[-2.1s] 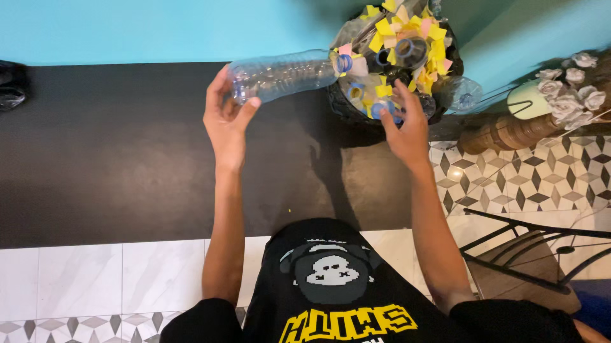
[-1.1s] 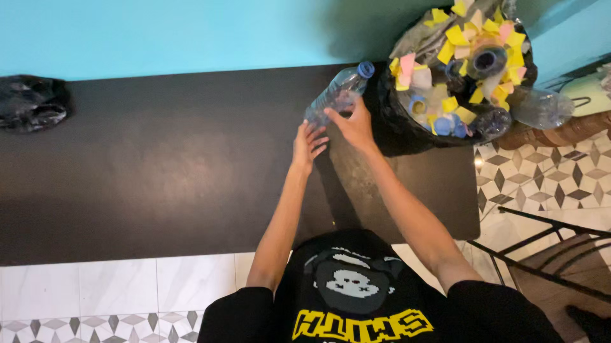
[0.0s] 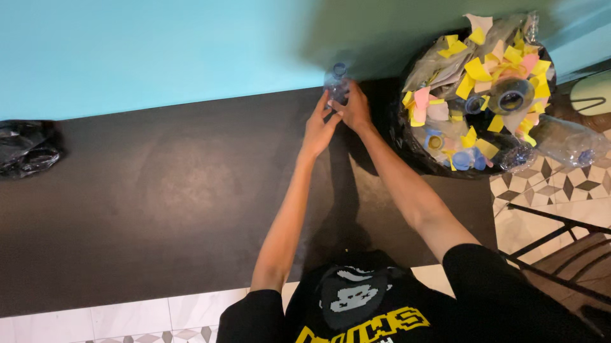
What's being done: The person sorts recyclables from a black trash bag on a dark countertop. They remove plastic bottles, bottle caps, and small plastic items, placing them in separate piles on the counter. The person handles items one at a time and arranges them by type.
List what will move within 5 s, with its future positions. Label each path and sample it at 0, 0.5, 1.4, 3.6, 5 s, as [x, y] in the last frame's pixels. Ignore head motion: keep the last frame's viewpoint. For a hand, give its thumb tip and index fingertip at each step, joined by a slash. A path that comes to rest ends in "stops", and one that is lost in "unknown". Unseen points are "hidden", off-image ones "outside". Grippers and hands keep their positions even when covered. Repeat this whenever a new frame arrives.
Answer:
clear plastic bottle with blue neck: [510, 97] [510, 97] [510, 97] [487, 99] [298, 88]
left hand: [340, 115]/[325, 90] [340, 111]/[324, 87] [342, 126]/[329, 106] [378, 131]/[361, 99] [306, 102]/[284, 81]
right hand: [331, 104]/[344, 80] [335, 108]/[351, 84] [437, 113]/[449, 74] [562, 81]/[603, 63] [337, 106]/[355, 77]

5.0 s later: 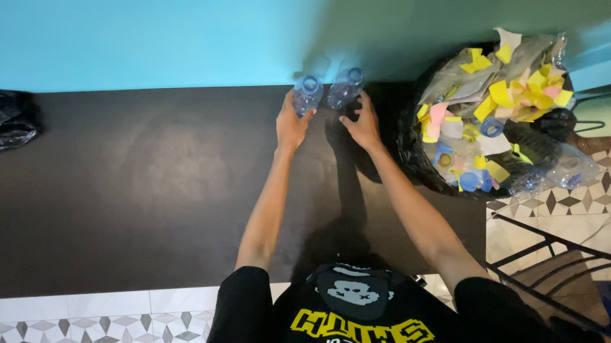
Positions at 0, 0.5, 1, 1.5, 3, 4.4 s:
clear plastic bottle with blue neck: [345, 91] [340, 85] [344, 89] [317, 161] stops
clear plastic bottle with blue neck: [306, 96] [307, 88] [314, 92] [294, 163] stops
left hand: [314, 111]/[294, 88] [311, 107]/[291, 85] [318, 115]/[287, 83] [332, 134]/[308, 119] [311, 198]/[306, 182] [146, 222]/[139, 210]
right hand: [342, 118]/[363, 91] [330, 107]/[342, 89] [330, 114]/[347, 85] [340, 131]/[353, 104] [344, 180]/[342, 160] [192, 191]/[185, 174]

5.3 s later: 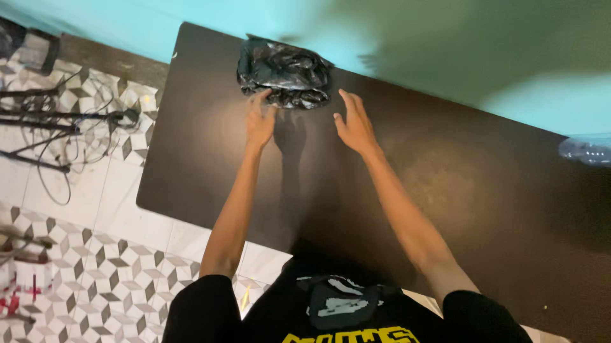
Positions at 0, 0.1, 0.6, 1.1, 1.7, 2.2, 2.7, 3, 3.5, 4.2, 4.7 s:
folded black plastic bag: [284, 73] [284, 73] [306, 100] [377, 181] [467, 242] [550, 241] outside outside stops
left hand: [275, 106]/[268, 90] [277, 101]/[269, 84] [310, 130]/[290, 99] [355, 184]/[353, 156] [406, 218]/[419, 200] [464, 240]/[475, 219] [468, 246]/[480, 226] [471, 239]/[482, 218] [487, 243]/[496, 221] [535, 260]/[553, 242] [559, 244]/[577, 222]
right hand: [336, 114]/[342, 89] [334, 112]/[342, 84] [330, 133]/[333, 101] [379, 193]/[393, 170] [445, 239]/[464, 221] [492, 252]/[524, 245] [539, 219]/[575, 220] [526, 226]/[561, 215] [529, 243]/[550, 223] outside outside

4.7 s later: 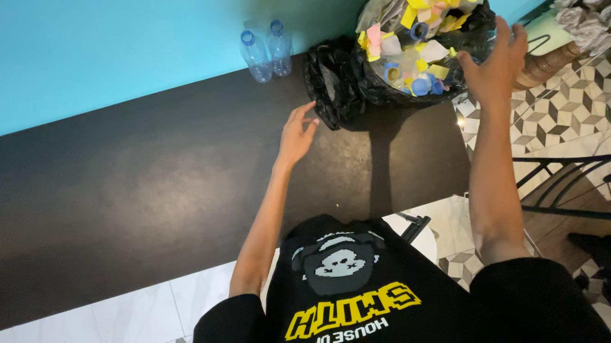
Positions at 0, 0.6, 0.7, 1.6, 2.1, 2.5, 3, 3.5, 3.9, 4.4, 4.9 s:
clear plastic bottle with blue neck: [477, 44] [486, 44] [487, 44] [492, 45] [548, 34] [318, 79] [222, 108] [205, 82] [214, 70] [221, 62] [220, 61]
left hand: [316, 122]/[312, 102] [315, 119]/[311, 99] [313, 120]/[310, 101] [321, 115]/[319, 96] [334, 110]/[332, 90] [333, 111]/[323, 81] [260, 116]/[238, 102] [239, 92]/[210, 75] [242, 83]/[217, 65] [244, 81]/[216, 59] [244, 79]/[218, 61]
right hand: [464, 60]/[501, 23] [474, 53]/[488, 34] [475, 53]/[488, 35] [483, 53]/[498, 30] [563, 52]/[602, 24] [405, 86]/[408, 67] [279, 127]/[281, 110] [283, 136]/[277, 128] [296, 139]/[292, 133] [300, 142]/[295, 135] [304, 137]/[298, 130]

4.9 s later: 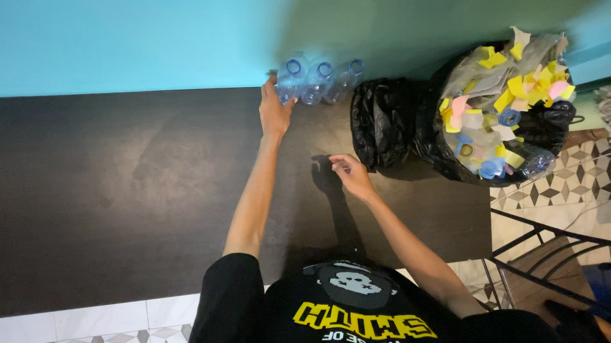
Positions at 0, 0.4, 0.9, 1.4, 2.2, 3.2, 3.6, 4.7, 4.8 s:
clear plastic bottle with blue neck: [290, 81] [304, 68] stops
clear plastic bottle with blue neck: [535, 162] [535, 162] [535, 162] [535, 162] [601, 132] [410, 105] [325, 97] [272, 77] [273, 75]
left hand: [294, 99]/[275, 77] [294, 117]/[261, 88] [335, 125]/[332, 109] [379, 135]/[382, 119] [394, 138]/[398, 123] [397, 112]/[369, 84] [335, 116]/[307, 96] [283, 95]/[262, 77] [282, 93]/[262, 75]
right hand: [336, 167]/[331, 158] [340, 157]/[336, 148] [400, 129]/[399, 119] [501, 126]/[534, 107] [566, 136]/[604, 112] [428, 133]/[441, 114] [354, 146]/[359, 126] [336, 102]/[335, 92] [337, 101]/[335, 90]

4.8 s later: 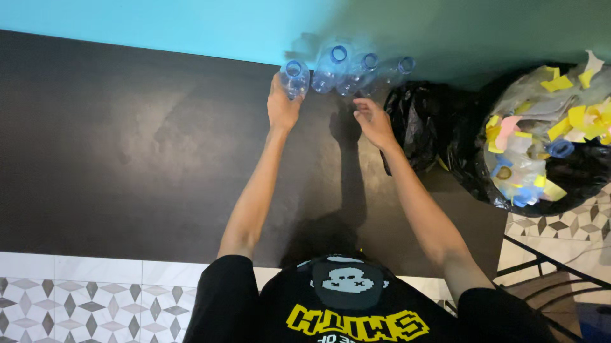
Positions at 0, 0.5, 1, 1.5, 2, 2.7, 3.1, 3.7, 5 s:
clear plastic bottle with blue neck: [295, 80] [300, 74] [302, 70] [312, 84] stops
clear plastic bottle with blue neck: [559, 149] [559, 149] [559, 149] [559, 149] [559, 149] [559, 149] [559, 149] [548, 159] outside
left hand: [301, 95]/[284, 73] [303, 93]/[287, 67] [301, 93]/[285, 64] [324, 124]/[292, 95] [356, 141]/[352, 117] [436, 167]/[443, 146] [471, 189]/[487, 162] [466, 181]/[485, 156] [465, 181]/[488, 154]
right hand: [356, 114]/[357, 102] [356, 109]/[355, 97] [356, 110]/[355, 99] [366, 118]/[366, 106] [379, 151]/[382, 136] [495, 169]/[503, 154] [498, 145]/[524, 127] [488, 138]/[508, 120] outside

